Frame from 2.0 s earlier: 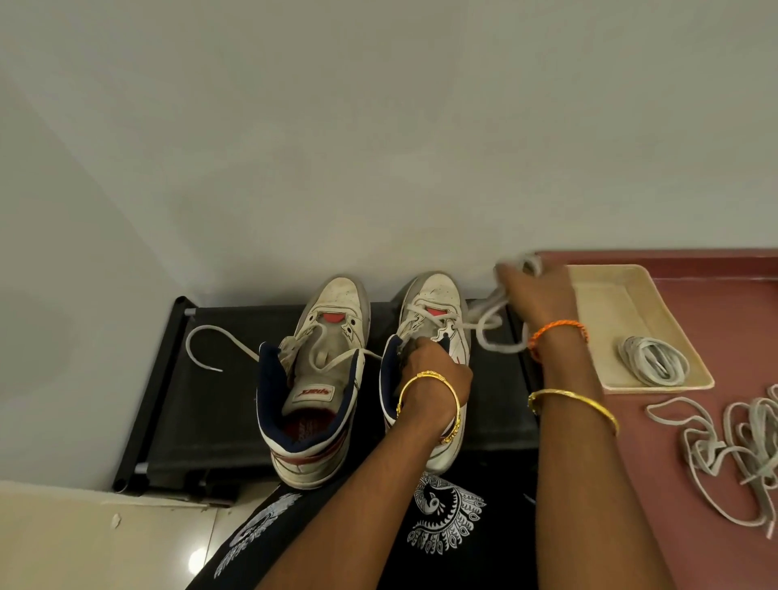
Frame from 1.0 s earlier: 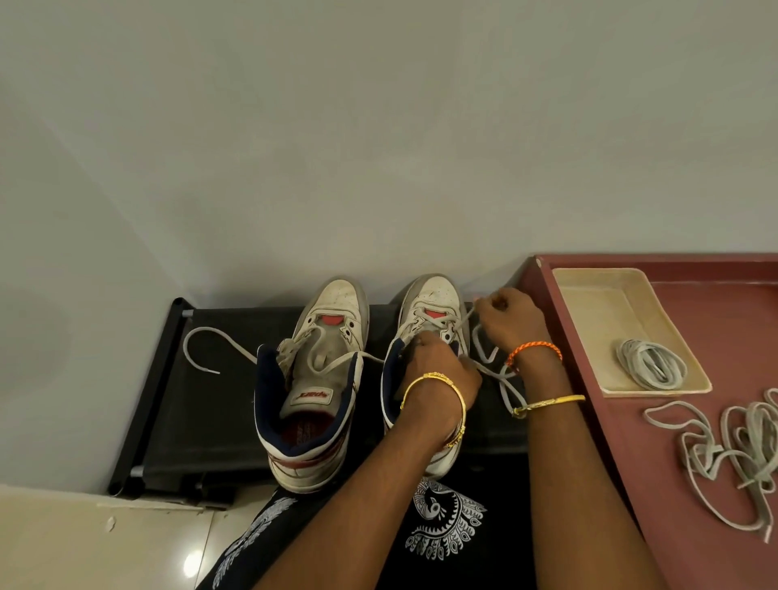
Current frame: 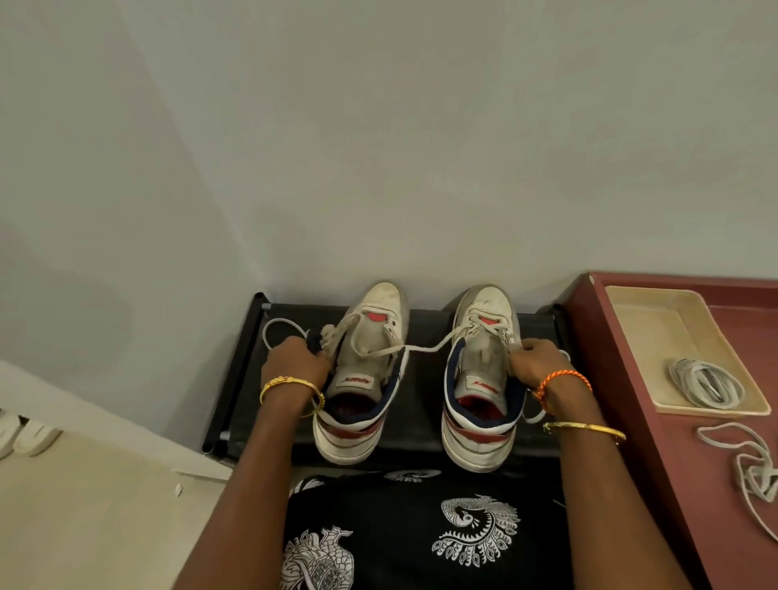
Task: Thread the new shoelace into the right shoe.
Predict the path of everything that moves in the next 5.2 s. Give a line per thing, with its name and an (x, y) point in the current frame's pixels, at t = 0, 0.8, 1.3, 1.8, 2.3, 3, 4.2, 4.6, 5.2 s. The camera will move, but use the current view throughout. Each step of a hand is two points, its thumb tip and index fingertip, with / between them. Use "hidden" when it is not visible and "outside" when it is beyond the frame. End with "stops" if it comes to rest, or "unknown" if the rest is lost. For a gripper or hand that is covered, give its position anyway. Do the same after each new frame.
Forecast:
white sneaker with navy lining: (361, 372) (326, 364) stops
white flat shoelace: (474, 327) (494, 327) (472, 323) (468, 329) (470, 329) (476, 332) (474, 330) (447, 318) (468, 328)
left hand: (317, 346)/(305, 362) (485, 344)/(468, 338) (451, 331)/(462, 328) (447, 334)/(460, 326) (455, 322)/(455, 323) (455, 316)/(452, 323) (462, 324)/(465, 325) (382, 286)/(376, 276) (456, 320)/(466, 308)
right hand: (506, 352)/(505, 356) (535, 325)/(519, 315) (486, 325)/(479, 323) (478, 333)/(471, 329) (482, 341)/(495, 319) (507, 358)/(505, 347) (509, 355)/(507, 347) stops

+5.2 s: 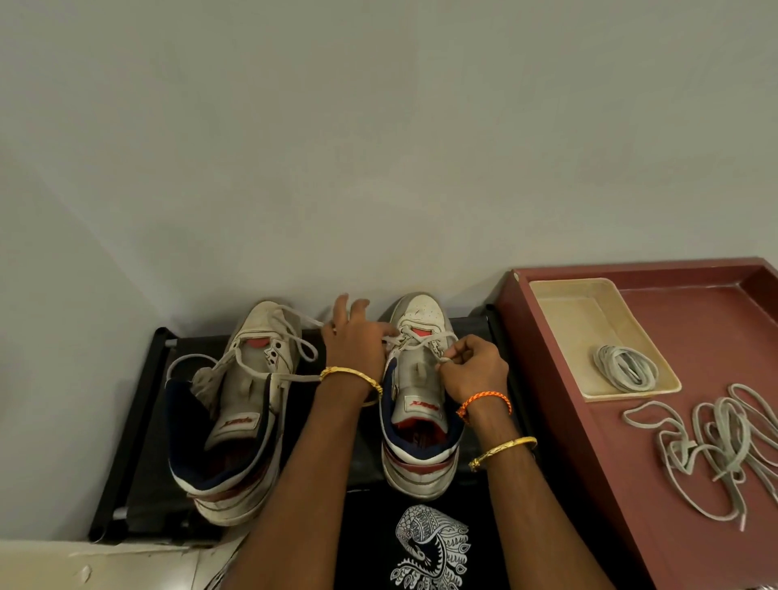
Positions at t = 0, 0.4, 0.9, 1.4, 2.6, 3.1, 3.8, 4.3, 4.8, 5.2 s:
white sneaker with navy lining: (419, 393) (417, 392) (416, 392) (418, 393) (393, 397) (393, 397) (393, 397) (393, 397) (399, 397) (404, 397)
white flat shoelace: (401, 341) (383, 334) (360, 345) (396, 342) (341, 306) (367, 258) (331, 322) (387, 334) (309, 352) (307, 356)
left hand: (386, 335)/(395, 321) (334, 313)/(333, 305) (271, 290)/(283, 287) (380, 343)/(389, 331) (339, 304)/(339, 308) (344, 194)/(364, 172) (179, 306)/(187, 298) (393, 294)/(385, 277) (380, 338)/(384, 343) (392, 348)/(371, 347)
right hand: (447, 365)/(443, 359) (444, 363)/(444, 358) (442, 362)/(442, 358) (440, 364)/(438, 357) (372, 306)/(368, 270) (369, 265)/(349, 255) (470, 313)/(467, 312) (388, 304)/(386, 305) (401, 361)/(404, 357) (421, 356)/(408, 352)

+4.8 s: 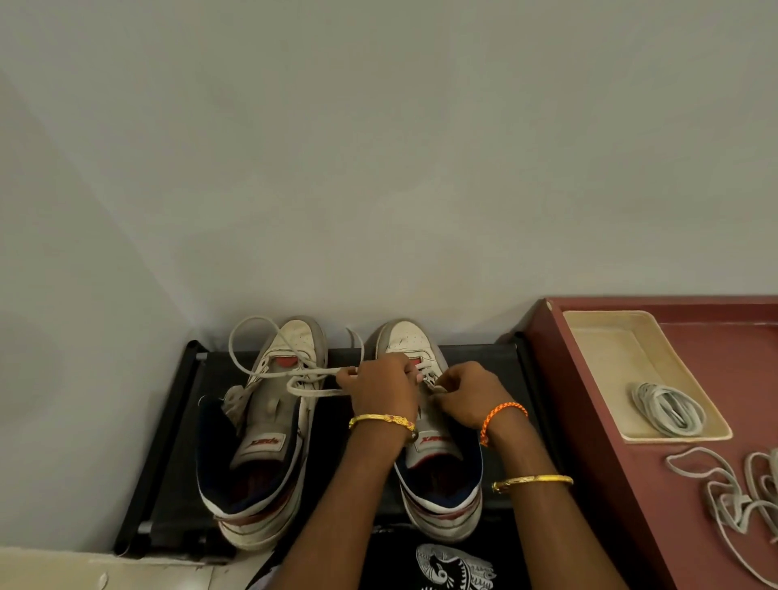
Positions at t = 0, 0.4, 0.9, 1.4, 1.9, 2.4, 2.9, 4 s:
white flat shoelace: (338, 375) (334, 378) (337, 378) (334, 377) (476, 374) (407, 376) (470, 373) (483, 375)
left hand: (410, 365)/(414, 369) (420, 374)/(398, 371) (430, 372)/(402, 368) (419, 384)/(421, 368) (400, 402)/(394, 363) (392, 404)/(393, 388) (382, 404)/(391, 389) (383, 402)/(387, 389)
right hand: (430, 389)/(433, 384) (451, 385)/(437, 379) (456, 389)/(438, 380) (451, 379)/(448, 381) (654, 352)/(648, 341) (449, 373)/(450, 383) (586, 358)/(592, 353) (595, 377)/(601, 370)

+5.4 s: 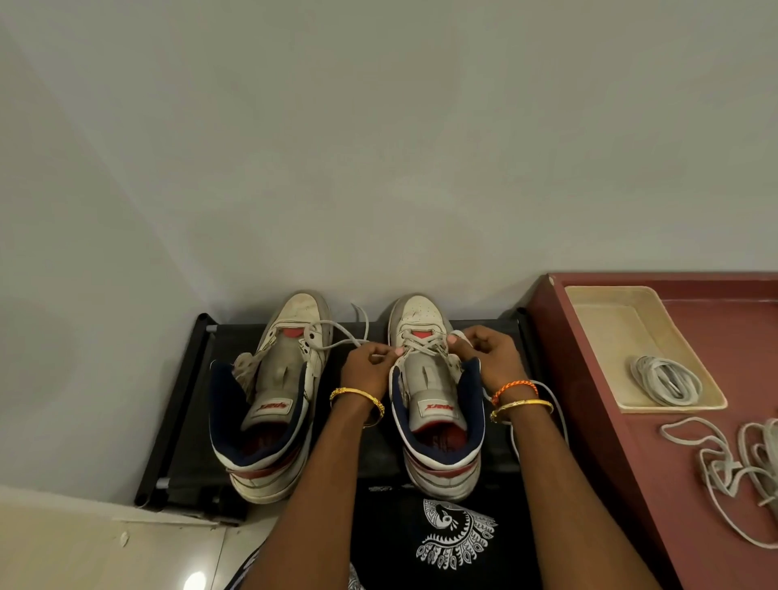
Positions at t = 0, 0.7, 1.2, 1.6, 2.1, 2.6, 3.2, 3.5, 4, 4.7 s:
white flat shoelace: (425, 344) (505, 336) (464, 378) (450, 377) (455, 321) (421, 328) (397, 350) (397, 352) (395, 349) (366, 334)
left hand: (400, 349)/(398, 356) (517, 352)/(507, 332) (368, 343)/(382, 368) (433, 370)/(437, 380) (379, 320)/(373, 323) (418, 342)/(408, 343) (387, 366)/(396, 358) (387, 368)/(395, 359) (386, 358)/(392, 358) (303, 275)/(297, 259)
right hand: (449, 339)/(453, 345) (519, 323)/(512, 277) (576, 393)/(593, 384) (468, 381)/(455, 371) (544, 333)/(546, 318) (436, 324)/(427, 318) (413, 354)/(405, 358) (415, 354)/(408, 357) (416, 364)/(421, 331) (453, 387)/(490, 369)

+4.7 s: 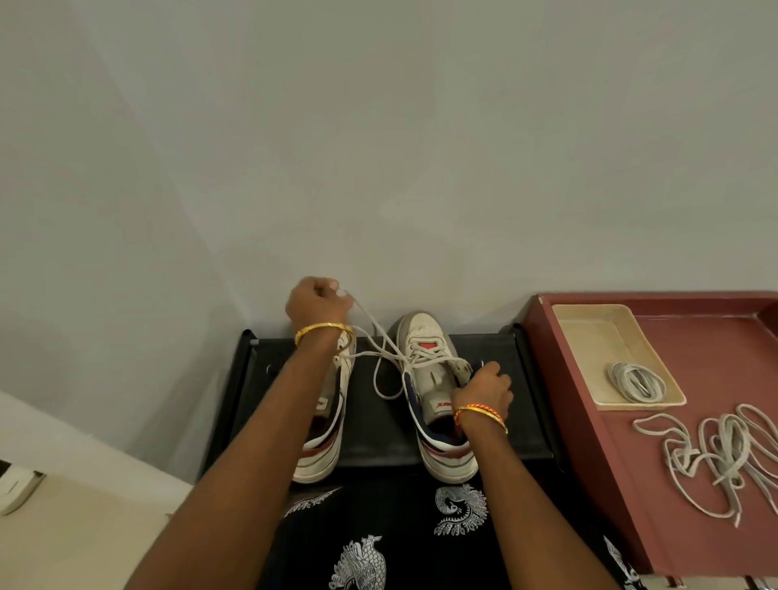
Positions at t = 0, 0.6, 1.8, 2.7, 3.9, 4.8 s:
white flat shoelace: (389, 343) (410, 360) (392, 360) (398, 359) (409, 245) (394, 362)
left hand: (340, 297)/(335, 285) (397, 349)/(391, 356) (374, 303)/(378, 307) (383, 358)/(392, 361) (345, 208)/(363, 226) (368, 315)/(358, 291)
right hand: (458, 387)/(489, 372) (459, 395)/(467, 385) (458, 395)/(470, 383) (461, 395)/(475, 379) (474, 289)/(466, 276) (464, 345)/(463, 344)

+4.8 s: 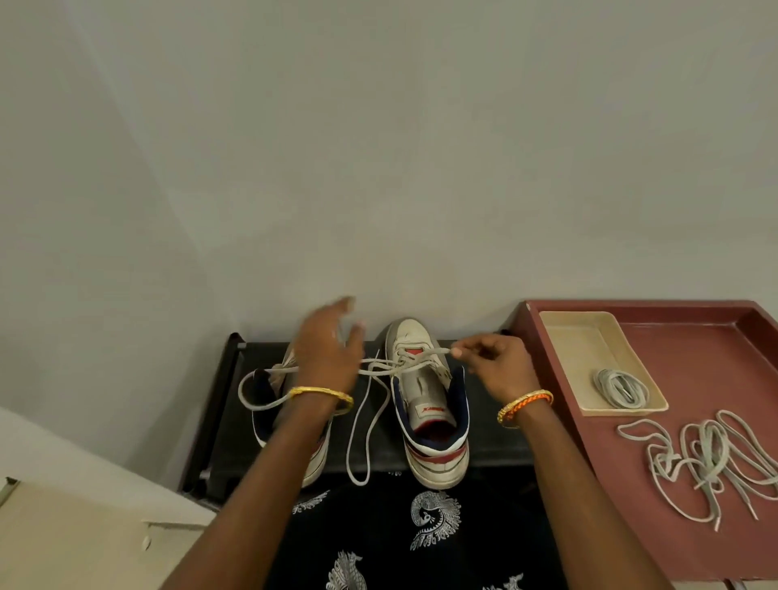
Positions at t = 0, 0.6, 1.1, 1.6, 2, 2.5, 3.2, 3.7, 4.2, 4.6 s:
white flat shoelace: (383, 366) (342, 367) (345, 369) (345, 368) (347, 368) (403, 366) (407, 365) (401, 366) (460, 357) (422, 365)
left hand: (358, 319)/(348, 295) (413, 363)/(407, 359) (428, 369)/(416, 365) (428, 369)/(407, 359) (432, 363)/(424, 360) (471, 423)/(453, 420) stops
right hand: (453, 350)/(452, 349) (438, 367)/(439, 366) (451, 374)/(447, 370) (448, 371)/(445, 370) (450, 373)/(444, 373) (494, 337)/(492, 336) (458, 352)/(453, 356) (454, 370)/(453, 380) (527, 254)/(527, 260) (443, 354)/(450, 367)

